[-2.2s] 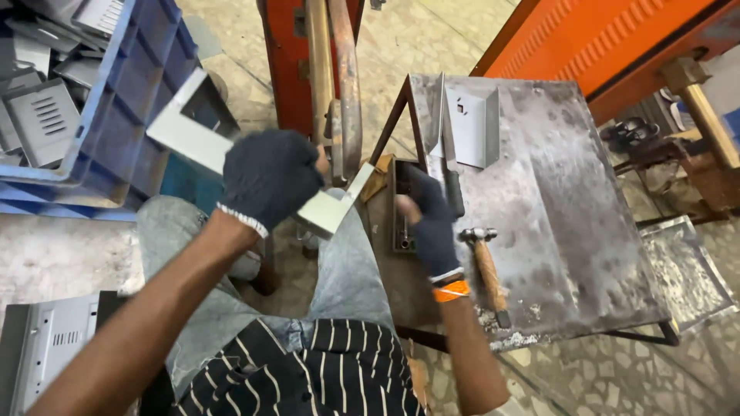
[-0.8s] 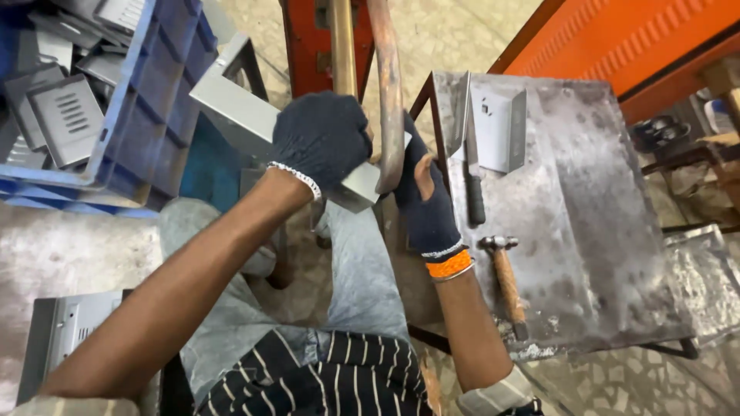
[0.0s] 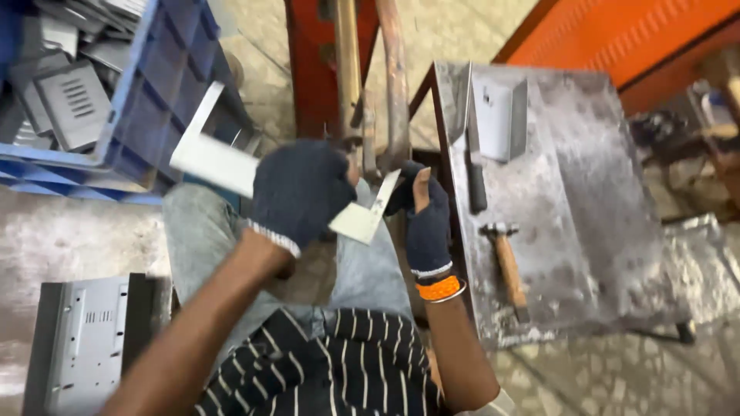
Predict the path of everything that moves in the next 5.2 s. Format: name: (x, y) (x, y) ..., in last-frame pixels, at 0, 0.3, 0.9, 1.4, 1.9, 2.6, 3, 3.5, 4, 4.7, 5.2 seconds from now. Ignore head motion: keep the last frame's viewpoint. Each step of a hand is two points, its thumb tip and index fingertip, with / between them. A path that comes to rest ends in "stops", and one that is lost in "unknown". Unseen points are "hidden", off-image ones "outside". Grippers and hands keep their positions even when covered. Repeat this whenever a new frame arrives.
grey sheet-metal chassis with end panel: (260, 179) (396, 299) (585, 282) (569, 275) stops
grey perforated sheet-metal chassis: (92, 341) (92, 341) (92, 341) (92, 341) (26, 379) (177, 96) (164, 98) (297, 70) (484, 147) (413, 164) (401, 165)
small grey louvered panel: (75, 104) (75, 104) (75, 104) (75, 104) (75, 104) (2, 87) (42, 132) (121, 125) (282, 153) (318, 183) (320, 180)
left hand: (357, 179)/(343, 187) (477, 291)/(456, 301) (462, 300)/(465, 291) (170, 273)/(165, 256) (64, 355)/(38, 342) (64, 99)/(58, 99) (59, 89)/(39, 88) (125, 123)/(152, 114) (287, 158)/(320, 153) (298, 172)/(328, 199) (300, 169)/(330, 172)
right hand: (423, 176)/(393, 173) (506, 225)/(486, 258) (536, 276)/(552, 269) (371, 238)/(374, 234) (82, 318)/(59, 296) (204, 146)/(240, 145) (187, 145)/(218, 136) (319, 159)/(350, 142) (486, 176)/(477, 149) (399, 202)/(403, 181) (389, 205)/(391, 183)

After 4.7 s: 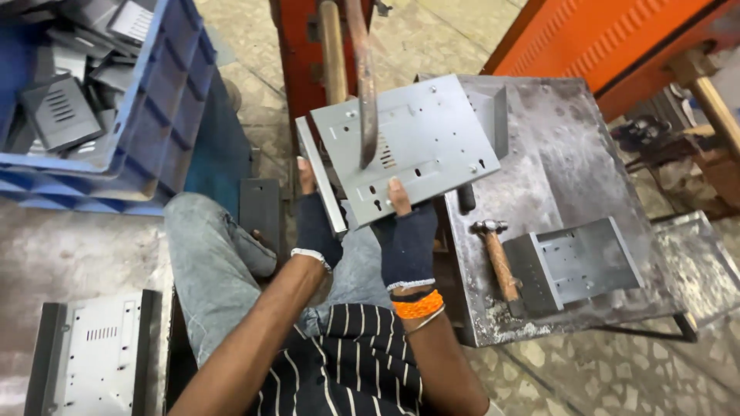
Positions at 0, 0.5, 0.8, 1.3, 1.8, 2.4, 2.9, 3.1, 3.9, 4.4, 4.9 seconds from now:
grey perforated sheet-metal chassis: (407, 148) (398, 153) (400, 148) (399, 101) (397, 97) (407, 107) (418, 130) (417, 122) (407, 96) (385, 101) (354, 104)
small grey louvered panel: (320, 176) (322, 174) (325, 174) (327, 127) (325, 125) (337, 153) (381, 203) (389, 202) (412, 181) (388, 186) (343, 190)
left hand: (301, 164)/(330, 191) (303, 161)/(332, 168) (325, 182)/(330, 164) (367, 191)/(314, 120) (363, 182)/(311, 118) (334, 165)/(309, 115) (341, 165)/(354, 153) (342, 168)/(354, 158) (370, 178)/(360, 137) (338, 187)/(324, 146) (302, 187)/(290, 148)
right hand: (395, 185)/(399, 168) (386, 188)/(388, 171) (395, 190)/(398, 170) (386, 152)/(386, 143) (396, 149)/(388, 137) (413, 146)/(413, 124) (447, 150)/(431, 137) (447, 149)/(433, 135) (447, 113)/(430, 107) (426, 116)/(412, 107) (398, 119)/(383, 108)

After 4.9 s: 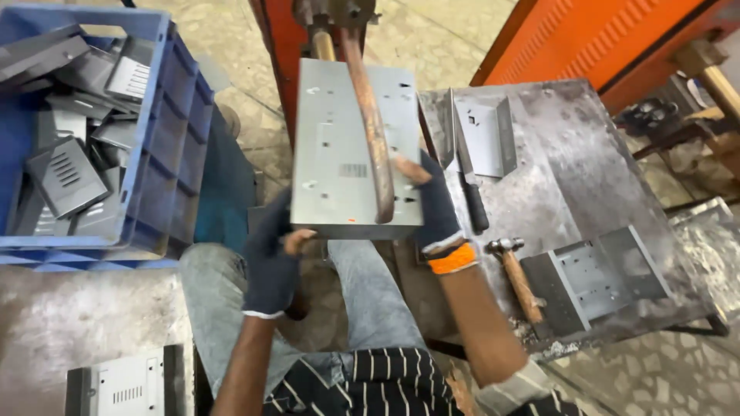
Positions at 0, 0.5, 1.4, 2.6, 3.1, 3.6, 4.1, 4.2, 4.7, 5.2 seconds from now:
grey perforated sheet-metal chassis: (356, 144) (360, 148) (434, 179) (433, 175) (408, 252) (437, 264) (441, 270) (437, 268) (438, 272) (339, 258)
small grey louvered panel: (353, 231) (345, 230) (351, 200) (358, 205) (348, 265) (437, 240) (438, 237) (435, 237) (437, 238) (419, 248)
ball-peen hammer with wooden handle: (517, 283) (517, 283) (517, 283) (517, 283) (517, 283) (546, 295) (533, 386) outside (493, 355) (525, 279)
left hand: (310, 231)/(294, 194) (304, 223)/(296, 196) (362, 213)/(337, 151) (339, 202)/(351, 160) (269, 249)/(310, 221) (367, 248)/(372, 267) (372, 256)/(382, 267) (372, 257)/(382, 269) (370, 260)/(377, 282) (359, 220)/(344, 242)
right hand: (403, 158)/(387, 144) (413, 166)/(400, 154) (396, 172)/(409, 188) (398, 174)/(411, 187) (407, 241)/(420, 258) (503, 253)/(517, 248) (492, 333)/(527, 324) (472, 365)/(500, 357) (450, 320)/(457, 318) (497, 253)/(498, 240)

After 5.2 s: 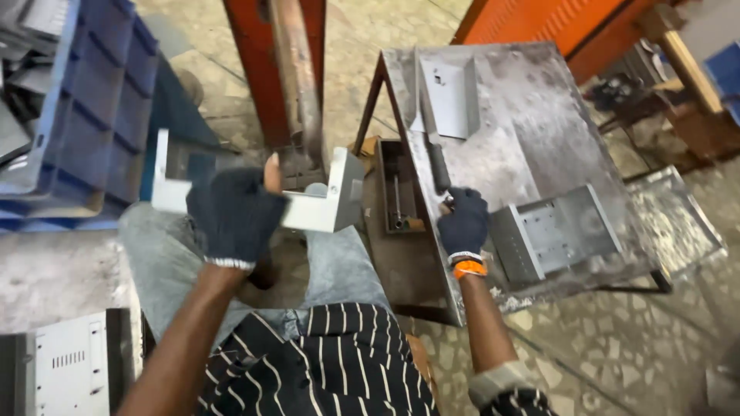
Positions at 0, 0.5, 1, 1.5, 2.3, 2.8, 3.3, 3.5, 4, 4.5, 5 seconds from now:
grey perforated sheet-metal chassis: (254, 196) (195, 125) (193, 117) (190, 111) (207, 99) (399, 208) (574, 200) (520, 206) stops
grey perforated sheet-metal chassis: (67, 370) (67, 370) (67, 370) (67, 370) (67, 370) hidden hidden hidden (36, 374) outside (110, 106)
small grey louvered panel: (347, 191) (321, 163) (325, 164) (328, 164) (332, 159) (472, 236) (546, 162) (536, 170) stops
left hand: (270, 152)/(260, 181) (257, 110)/(240, 125) (262, 114)/(250, 118) (260, 118)/(248, 124) (268, 109)/(255, 113) (429, 225)/(422, 230) (474, 253)/(472, 246) (392, 221)/(391, 218) (87, 350)/(82, 351) outside outside
right hand: (439, 205)/(439, 191) (302, 159)/(315, 102) (299, 163)/(320, 106) (320, 145)/(317, 106) (338, 133)/(326, 122) (489, 167)/(468, 198) (582, 231)/(580, 252) (552, 226)/(559, 239) (173, 248)/(141, 240) (13, 313)/outside (102, 136)/(137, 119)

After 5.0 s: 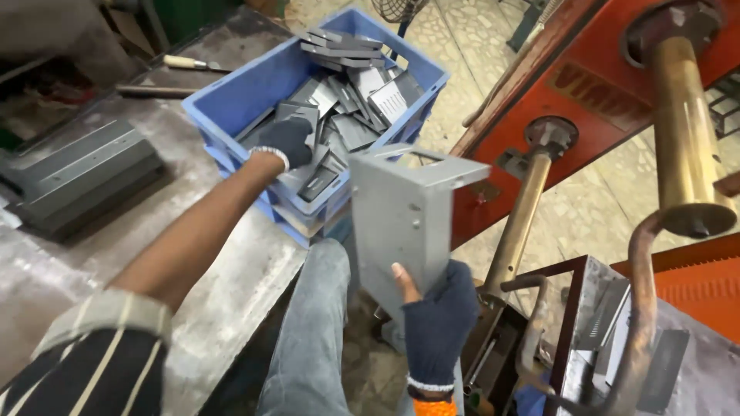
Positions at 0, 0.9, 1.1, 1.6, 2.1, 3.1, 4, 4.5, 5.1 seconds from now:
grey perforated sheet-metal chassis: (405, 225) (566, 292) outside outside outside outside outside outside outside
small grey louvered panel: (296, 121) (326, 174) (371, 266) (427, 333) (463, 367) (523, 333) (525, 328) outside outside
left hand: (308, 145)/(306, 133) (319, 191)/(340, 183) (380, 264)/(404, 276) (418, 325)/(440, 368) (464, 355)/(480, 361) outside/(518, 294) (512, 394)/(518, 298) (517, 369)/(537, 341) (523, 372)/(535, 366)
right hand: (398, 266)/(428, 269) (443, 415)/(471, 397) outside outside outside outside/(575, 405) outside/(593, 395) outside/(616, 415) outside/(627, 404)

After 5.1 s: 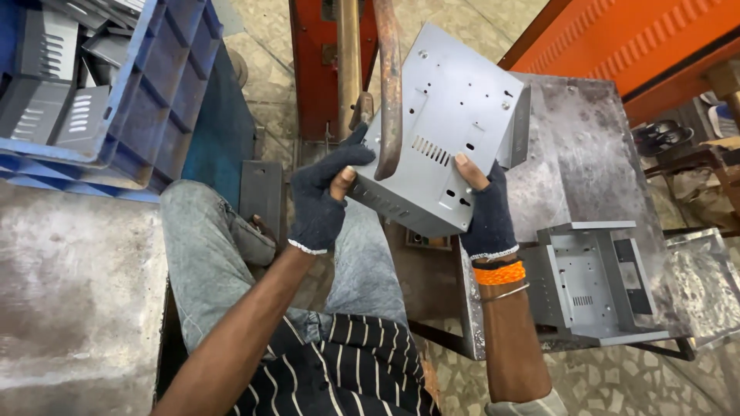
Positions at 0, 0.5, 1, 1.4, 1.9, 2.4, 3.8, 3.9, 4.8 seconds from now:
grey perforated sheet-metal chassis: (439, 129) (440, 131) (417, 100) (408, 90) (390, 102) (377, 98) (410, 158) (410, 156) (408, 142)
small grey louvered panel: (399, 210) (407, 218) (424, 188) (421, 180) (385, 197) (352, 191) (365, 216) (364, 214) (358, 210)
ball-peen hammer with wooden handle: (496, 273) (496, 273) (496, 273) (496, 273) (496, 273) (496, 273) (513, 267) (511, 256) (443, 274)
left hand: (352, 165)/(364, 156) (352, 176)/(365, 168) (367, 186)/(365, 150) (361, 189)/(349, 152) (330, 196)/(317, 154) (299, 184)/(293, 153) (362, 192)/(351, 198) (362, 193)/(351, 198) (348, 185)/(343, 194)
right hand: (461, 159)/(453, 143) (465, 158)/(458, 136) (453, 113)/(440, 98) (442, 111)/(429, 95) (432, 127)/(426, 111) (426, 124)/(412, 106) (499, 244)/(517, 237) (498, 240)/(510, 240) (431, 250)/(427, 244)

